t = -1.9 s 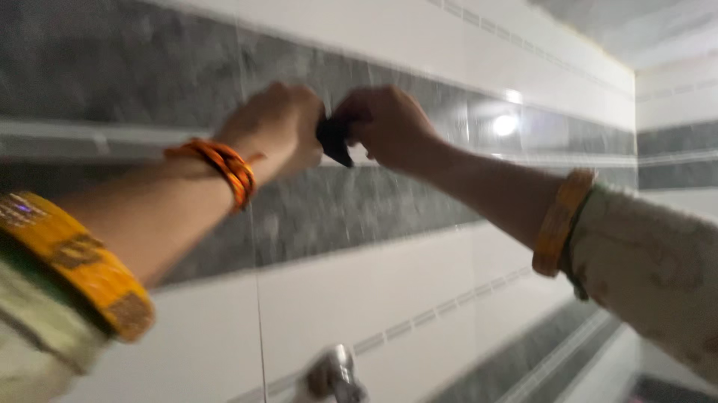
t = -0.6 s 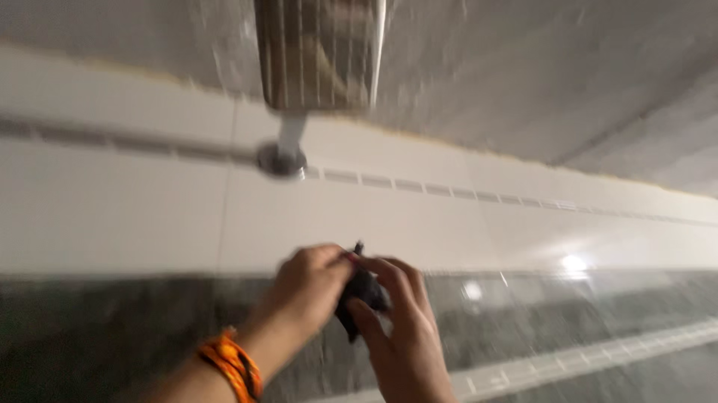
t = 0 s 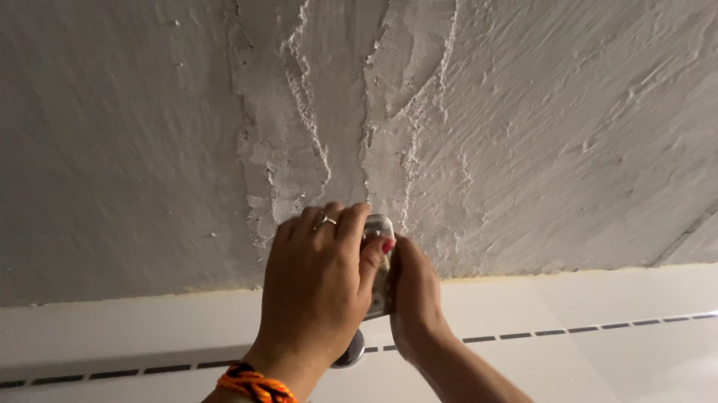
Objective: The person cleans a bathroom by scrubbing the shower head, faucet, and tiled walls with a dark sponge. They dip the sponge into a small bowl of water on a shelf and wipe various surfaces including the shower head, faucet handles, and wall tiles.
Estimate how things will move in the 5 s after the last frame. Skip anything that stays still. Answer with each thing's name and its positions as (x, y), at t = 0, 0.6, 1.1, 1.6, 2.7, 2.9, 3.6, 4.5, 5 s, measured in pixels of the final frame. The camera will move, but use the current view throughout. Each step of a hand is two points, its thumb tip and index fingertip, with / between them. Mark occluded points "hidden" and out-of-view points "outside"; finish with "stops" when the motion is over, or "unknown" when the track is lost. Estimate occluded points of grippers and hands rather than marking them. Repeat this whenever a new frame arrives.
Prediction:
left hand: (387, 236)/(363, 214) (395, 243)/(370, 235) (397, 242)/(366, 233) (408, 264)/(373, 209) (336, 247)/(313, 221) (318, 241)/(322, 259) (330, 257)/(304, 262) (334, 252)/(309, 256) (334, 251)/(312, 258)
right hand: (393, 228)/(375, 233) (397, 232)/(377, 235) (417, 248)/(385, 248) (402, 232)/(374, 233) (367, 247)/(347, 235) (371, 252)/(349, 243) (371, 236)/(349, 239) (376, 282)/(368, 269) (353, 317)/(355, 309)

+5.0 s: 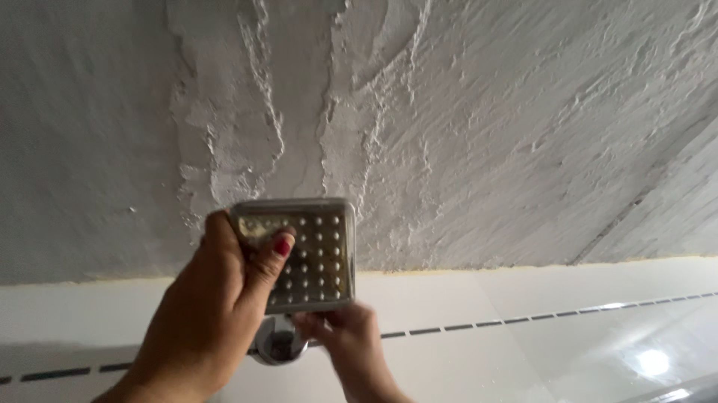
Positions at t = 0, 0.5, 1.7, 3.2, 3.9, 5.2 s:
dark scrubbing sponge: hidden (304, 336) (291, 360) hidden outside hidden
left hand: (280, 232)/(254, 240) (262, 252)/(252, 263) (252, 383)/(262, 324) outside outside (258, 281)/(272, 262)
right hand: (298, 310)/(300, 302) (279, 331)/(298, 331) (315, 380)/(305, 355) outside outside/(379, 389) (323, 306)/(309, 291)

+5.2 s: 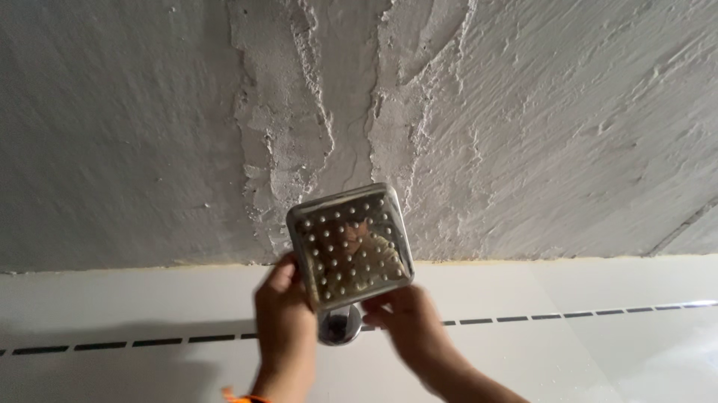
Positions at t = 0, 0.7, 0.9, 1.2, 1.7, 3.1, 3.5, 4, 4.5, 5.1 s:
left hand: (315, 269)/(327, 253) (287, 259)/(283, 238) (314, 271)/(307, 258) outside/(346, 386) outside unknown
right hand: (374, 294)/(361, 279) (365, 281)/(383, 262) (367, 285)/(386, 262) outside outside unknown

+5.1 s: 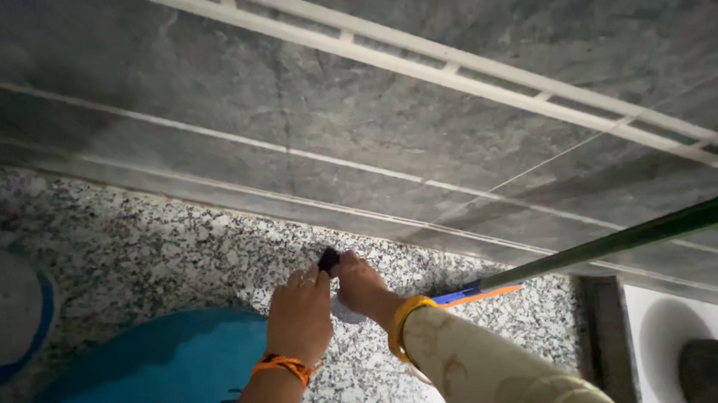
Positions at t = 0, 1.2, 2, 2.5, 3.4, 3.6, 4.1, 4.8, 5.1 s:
left hand: (316, 303)/(321, 276) (221, 176)/(223, 185) unknown

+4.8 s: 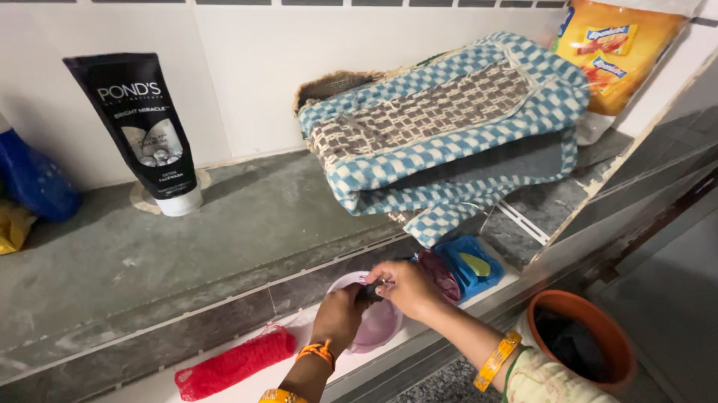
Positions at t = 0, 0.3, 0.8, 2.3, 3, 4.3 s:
dark scrubbing sponge: (369, 292) (362, 299) (368, 300) (381, 289) (406, 301) hidden
left hand: (370, 297)/(367, 288) (357, 293)/(368, 286) (370, 276)/(371, 283) (369, 263)/(376, 289) (407, 282)/(408, 289) unknown
right hand: (377, 293)/(369, 284) (367, 305)/(370, 298) (386, 292)/(382, 278) (378, 300)/(379, 292) (397, 315)/(414, 290) unknown

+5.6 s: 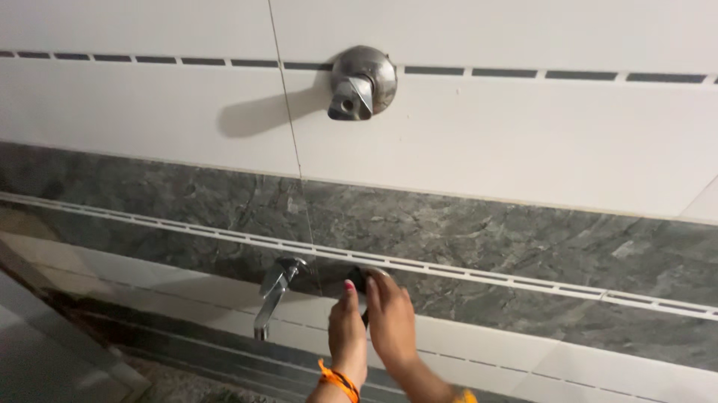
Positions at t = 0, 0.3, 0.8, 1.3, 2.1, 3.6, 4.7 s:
dark scrubbing sponge: (359, 281) (381, 311) (377, 330) (383, 326) (367, 336) (393, 333) (357, 321)
left hand: (346, 285)/(364, 296) (356, 285)/(361, 285) (361, 285)/(370, 279) (361, 285)/(371, 277) (359, 283)/(367, 275) (364, 314)/(370, 329) (337, 311)/(365, 320)
right hand: (375, 283)/(373, 273) (376, 317)/(372, 319) (364, 325)/(375, 315) (373, 312)/(377, 297) (356, 318)/(358, 324) (400, 321)/(395, 318) (371, 343)/(361, 330)

